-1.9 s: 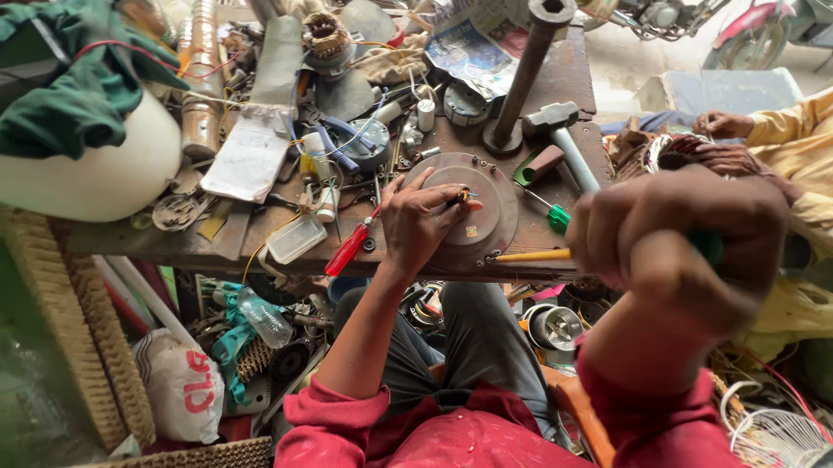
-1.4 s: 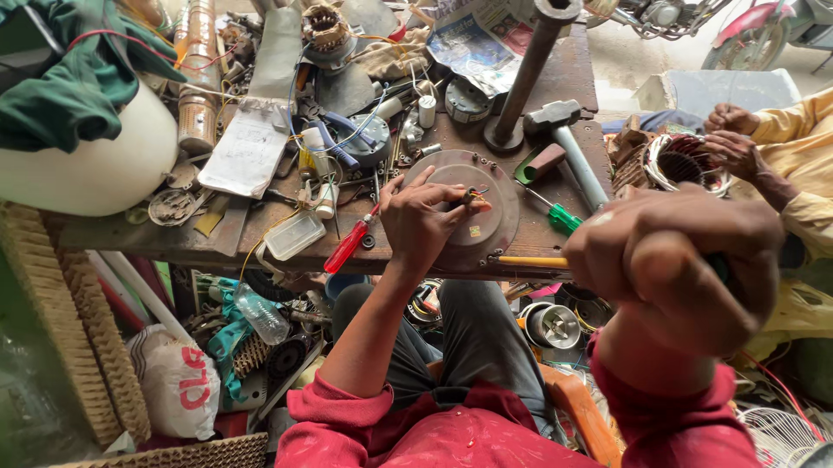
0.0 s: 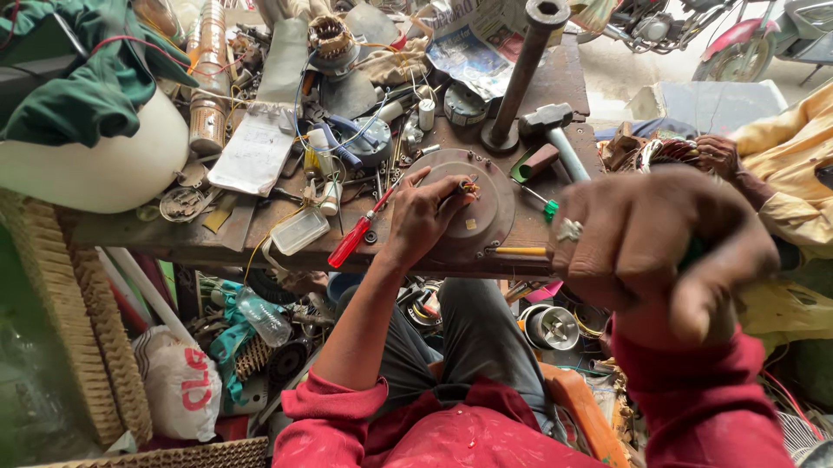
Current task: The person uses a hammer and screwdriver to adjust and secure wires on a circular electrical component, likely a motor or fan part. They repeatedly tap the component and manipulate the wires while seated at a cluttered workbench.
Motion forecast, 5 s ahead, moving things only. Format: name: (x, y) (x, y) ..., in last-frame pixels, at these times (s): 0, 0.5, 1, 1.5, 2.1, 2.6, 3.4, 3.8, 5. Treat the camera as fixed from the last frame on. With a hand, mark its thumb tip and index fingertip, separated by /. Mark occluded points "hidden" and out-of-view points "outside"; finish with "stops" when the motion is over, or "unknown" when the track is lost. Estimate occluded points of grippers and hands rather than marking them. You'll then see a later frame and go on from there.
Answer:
long yellow-shafted screwdriver with green handle: (541, 251) (542, 243) (538, 236) (530, 216) (614, 225) (604, 215) (605, 197) (603, 192) (567, 226)
left hand: (469, 196)/(470, 182) (471, 198)/(468, 181) (473, 198)/(470, 184) (471, 197)/(469, 180) (470, 182)/(455, 169) (473, 189)/(466, 177) (473, 192)/(466, 181) (474, 196)/(467, 183) (475, 199)/(467, 188)
right hand: (686, 316)/(661, 283) (636, 209)/(632, 270) (638, 214)/(661, 224) (609, 130)/(634, 195) (740, 219)/(738, 264) (700, 165)/(701, 212) (734, 116)/(722, 174) (751, 119)/(720, 175) (662, 189)/(647, 222)

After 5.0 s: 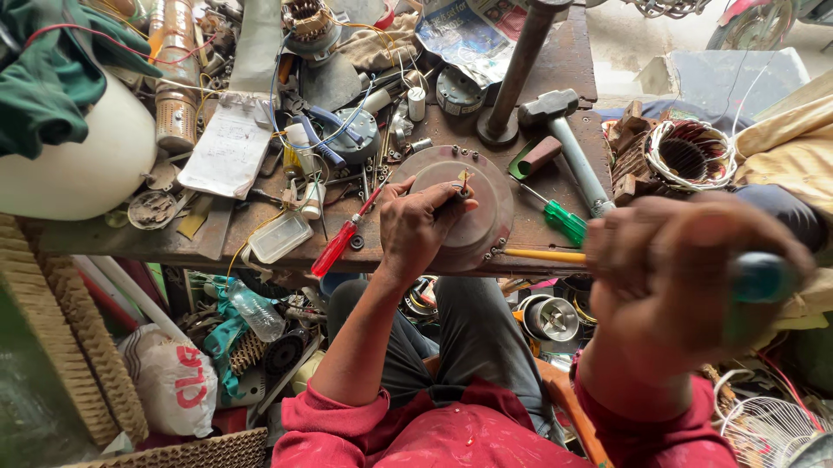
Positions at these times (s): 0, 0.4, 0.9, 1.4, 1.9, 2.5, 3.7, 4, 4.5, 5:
long yellow-shafted screwdriver with green handle: (578, 257) (582, 259) (555, 210) (581, 240) (702, 360) (690, 282) (652, 209) (636, 210) (650, 206) (638, 189)
left hand: (474, 202)/(466, 189) (465, 194)/(472, 171) (467, 200)/(470, 188) (465, 199)/(466, 186) (465, 188)/(445, 179) (474, 196)/(467, 184) (478, 205)/(475, 187) (479, 208)/(479, 191) (474, 204)/(472, 190) (468, 204)/(467, 191)
right hand: (695, 224)/(673, 258) (767, 305)/(717, 278) (701, 199)/(707, 201) (719, 217)/(703, 274) outside/(806, 379) outside/(790, 281) (818, 91)/(778, 186) (819, 108)/(787, 162) (819, 167)/(790, 190) (739, 280)/(750, 260)

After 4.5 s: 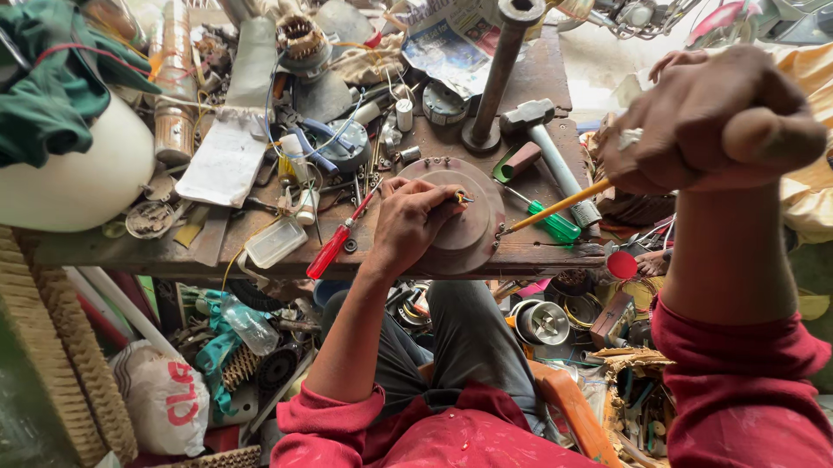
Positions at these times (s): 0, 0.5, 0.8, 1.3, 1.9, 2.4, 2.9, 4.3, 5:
round brown fan motor: (448, 214) (449, 219) (448, 213) (448, 223) (446, 236) (451, 221) (456, 222) (424, 207) (424, 209)
long yellow-shafted screwdriver with green handle: (599, 187) (591, 179) (673, 158) (542, 157) (442, 123) (378, 102) stops
hammer with grey metal handle: (548, 148) (548, 148) (548, 148) (548, 148) (548, 148) (554, 147) (558, 147) (508, 254) (493, 260)
crumpled newspaper sheet: (454, 45) (454, 45) (454, 45) (454, 45) (454, 45) (557, 4) (571, 53) stops
left hand: (459, 207)/(456, 195) (453, 206)/(452, 195) (452, 205)/(451, 194) (448, 209)/(451, 203) (441, 208)/(444, 200) (451, 207)/(455, 196) (450, 206)/(456, 203) (397, 203)/(406, 185) (371, 206)/(390, 192)
right hand: (731, 147)/(721, 172) (678, 247)/(694, 235) (583, 220)/(618, 233) (491, 204)/(511, 207) (374, 184)/(392, 165) (486, 121)/(505, 116) (561, 165)/(574, 128) (500, 248)/(512, 236) (487, 259)/(501, 244)

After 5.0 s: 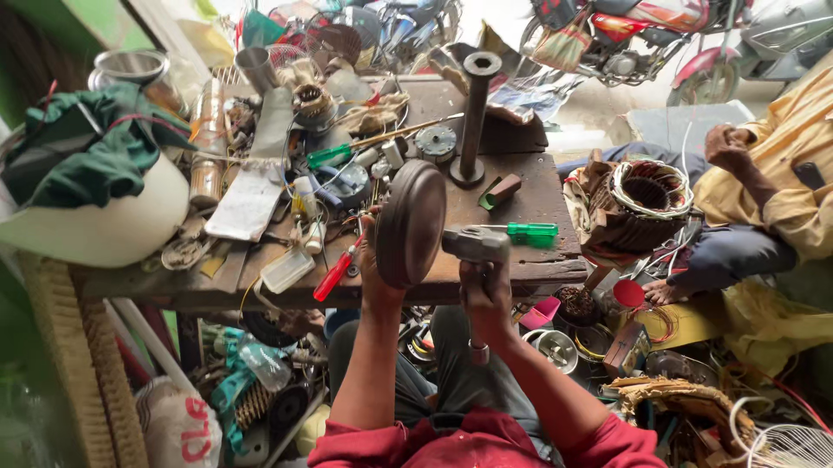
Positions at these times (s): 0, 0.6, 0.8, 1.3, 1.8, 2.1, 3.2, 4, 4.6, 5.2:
round brown fan motor: (410, 225) (443, 234) (446, 234) (440, 229) (438, 232) (437, 225) stops
hammer with grey metal handle: (476, 270) (515, 306) (539, 293) (496, 306) (491, 303) (480, 311) (499, 306) (486, 298) (479, 293) (498, 304)
left hand: (365, 223)/(380, 211) (441, 217)/(437, 205) (442, 217)/(437, 206) (434, 209)/(429, 199) (436, 210)/(441, 206) (435, 207)/(435, 201) (439, 204)/(435, 196) (426, 201)/(428, 200) (426, 207)/(428, 203) (433, 209)/(432, 203)
right hand: (469, 267)/(481, 254) (510, 285)/(523, 270) (552, 273)/(545, 269) (513, 285)/(512, 285) (507, 285)/(509, 282) (496, 292)/(476, 304) (513, 288)/(508, 286) (509, 280)/(492, 285) (497, 279)/(479, 286) (511, 288)/(483, 293)

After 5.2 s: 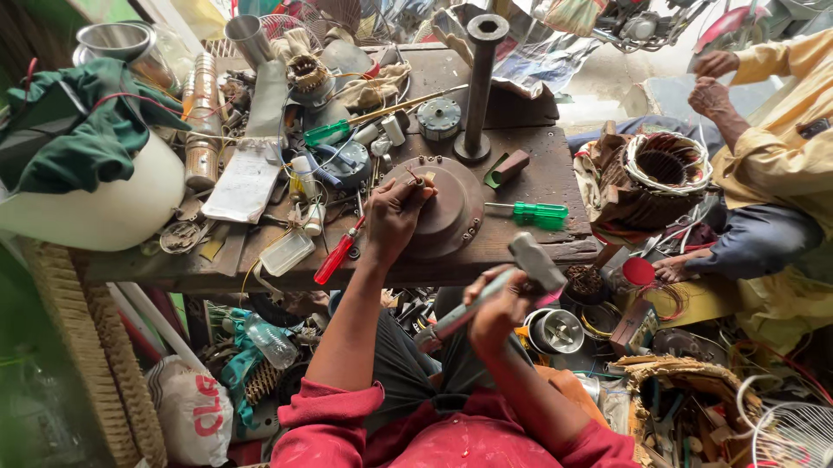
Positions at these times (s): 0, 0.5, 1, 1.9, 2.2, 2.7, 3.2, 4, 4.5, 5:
round brown fan motor: (433, 208) (428, 205) (421, 201) (420, 200) (424, 202) (426, 205) (412, 203) (429, 206) (427, 214) (440, 214)
hammer with grey metal handle: (498, 289) (487, 297) (463, 234) (413, 207) (467, 245) (491, 275) (503, 265) (512, 256) (541, 250) (509, 214)
left hand: (430, 190)/(429, 184) (425, 185)/(419, 178) (389, 174)/(382, 150) (405, 181)/(398, 154) (421, 179)/(430, 171) (419, 178)/(422, 179) (372, 191)/(390, 192) (370, 192)/(391, 194) (400, 199)/(411, 203) (399, 198)/(413, 199)
right hand: (513, 270)/(485, 275) (496, 269)/(490, 269) (473, 203)/(482, 175) (474, 179)/(485, 144) (497, 228)/(512, 194) (506, 252)/(509, 236) (505, 264)/(515, 245) (495, 227)/(515, 194) (468, 213)/(473, 183) (481, 195)/(476, 175)

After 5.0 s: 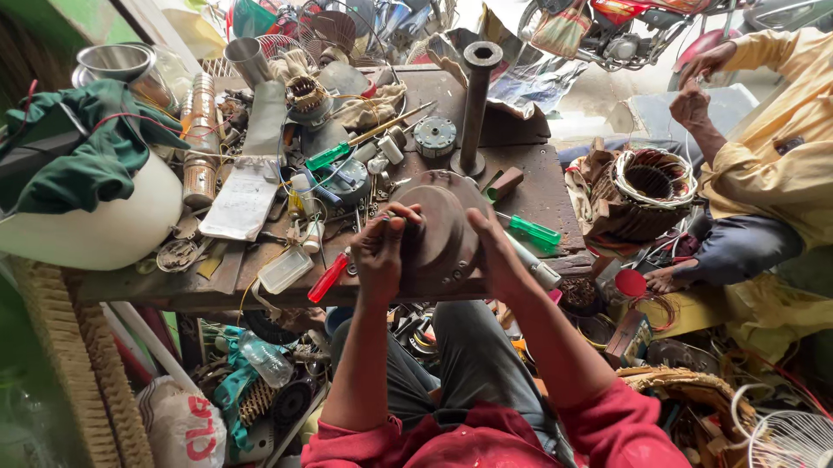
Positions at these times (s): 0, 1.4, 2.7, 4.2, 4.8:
round brown fan motor: (439, 234) (423, 255) stops
left hand: (399, 220)/(412, 220) (369, 212)/(419, 234) (418, 253)/(410, 224) (414, 244)/(424, 233) (414, 243)/(417, 237)
right hand: (478, 216)/(472, 195) (461, 247)/(469, 220) (455, 259)/(463, 233) stops

